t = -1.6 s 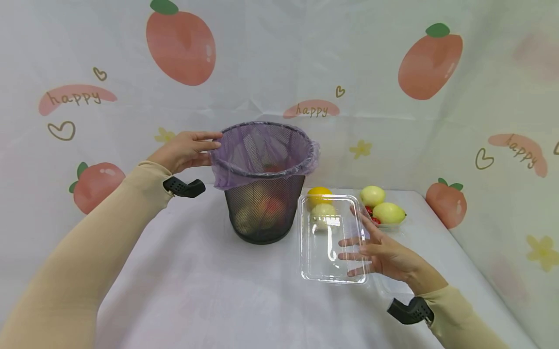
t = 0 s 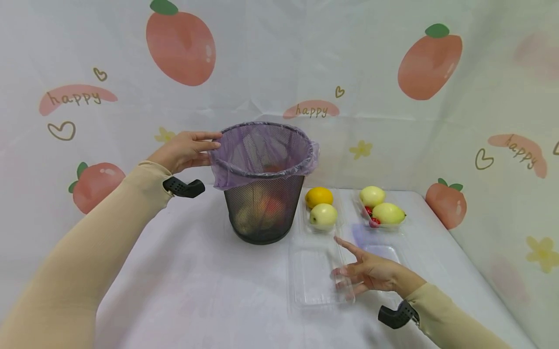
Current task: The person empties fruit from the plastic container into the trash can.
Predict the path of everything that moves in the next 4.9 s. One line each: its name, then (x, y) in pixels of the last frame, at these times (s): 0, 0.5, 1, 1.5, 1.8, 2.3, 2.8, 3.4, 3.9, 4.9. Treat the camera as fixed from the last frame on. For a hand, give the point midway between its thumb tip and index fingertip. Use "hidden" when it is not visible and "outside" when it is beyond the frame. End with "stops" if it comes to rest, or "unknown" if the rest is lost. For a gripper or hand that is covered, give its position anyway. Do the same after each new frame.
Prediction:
right hand: (338, 257) (339, 263) (340, 266) (348, 257) (363, 229) (413, 187) unknown

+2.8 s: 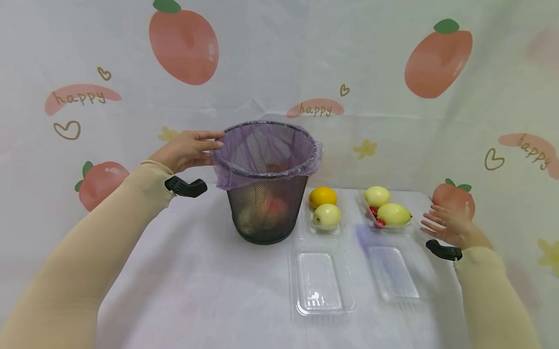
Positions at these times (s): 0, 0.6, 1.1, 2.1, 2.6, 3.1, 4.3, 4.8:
clear plastic container: (386, 213) (386, 213) (386, 213) (384, 211) (381, 211) (383, 209) (384, 149) (349, 127)
pale yellow lemon: (377, 196) (377, 196) (377, 196) (375, 195) (371, 195) (372, 196) (371, 128) (339, 106)
pale yellow lemon: (394, 214) (394, 214) (394, 214) (392, 212) (388, 211) (390, 211) (391, 152) (356, 130)
small red cherries: (377, 218) (377, 218) (377, 218) (376, 217) (373, 219) (373, 216) (364, 158) (328, 140)

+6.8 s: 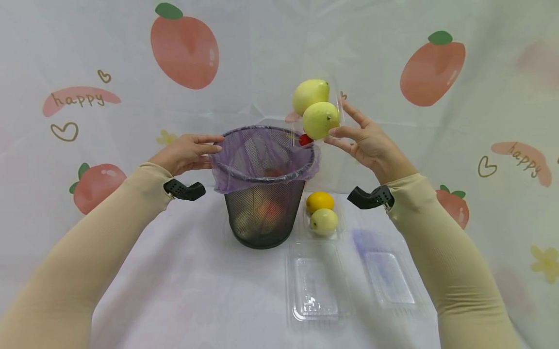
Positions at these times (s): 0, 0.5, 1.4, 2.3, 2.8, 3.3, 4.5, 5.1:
clear plastic container: (317, 112) (313, 111) (316, 112) (311, 110) (310, 110) (308, 110) stops
pale yellow lemon: (310, 96) (305, 95) (308, 98) (301, 95) (299, 97) (296, 98) (293, 98) (290, 100)
pale yellow lemon: (321, 120) (317, 119) (321, 117) (315, 117) (313, 118) (311, 118) stops
right hand: (334, 115) (332, 112) (335, 111) (329, 110) (327, 112) (324, 112) stops

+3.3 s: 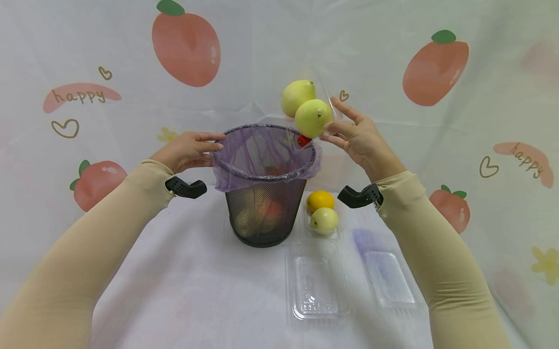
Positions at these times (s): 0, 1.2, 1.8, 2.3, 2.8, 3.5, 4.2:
clear plastic container: (310, 109) (309, 108) (307, 108) (306, 107) (305, 106) (305, 100) (320, 98)
small red cherries: (303, 141) (304, 141) (304, 142) (305, 142) (304, 142) (307, 128) hidden
right hand: (326, 112) (324, 111) (322, 113) (321, 112) (320, 111) (320, 104) (341, 98)

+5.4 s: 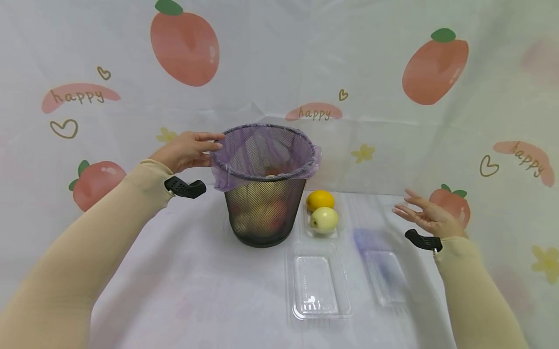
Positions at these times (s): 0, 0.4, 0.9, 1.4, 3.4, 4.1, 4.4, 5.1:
clear plastic container: (384, 202) (380, 213) (378, 214) (382, 214) (377, 216) stops
right hand: (410, 193) (405, 207) (403, 212) (406, 217) (423, 202) (358, 198) (351, 202) (340, 216)

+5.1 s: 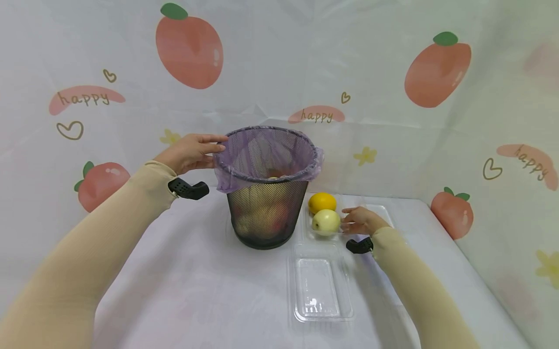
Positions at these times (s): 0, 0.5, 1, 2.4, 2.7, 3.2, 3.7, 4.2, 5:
clear plastic container: (325, 223) (325, 223) (325, 221) (363, 163) (364, 144) (348, 120) (325, 115) (312, 117) (304, 115)
orange-yellow lemon: (322, 203) (322, 203) (323, 202) (362, 145) (364, 126) (350, 98) (325, 96) (309, 101) (301, 101)
pale yellow lemon: (326, 223) (325, 223) (324, 222) (361, 168) (361, 150) (344, 127) (320, 127) (305, 134) (301, 137)
right hand: (342, 218) (341, 218) (342, 211) (387, 156) (388, 137) (374, 109) (348, 102) (327, 106) (317, 107)

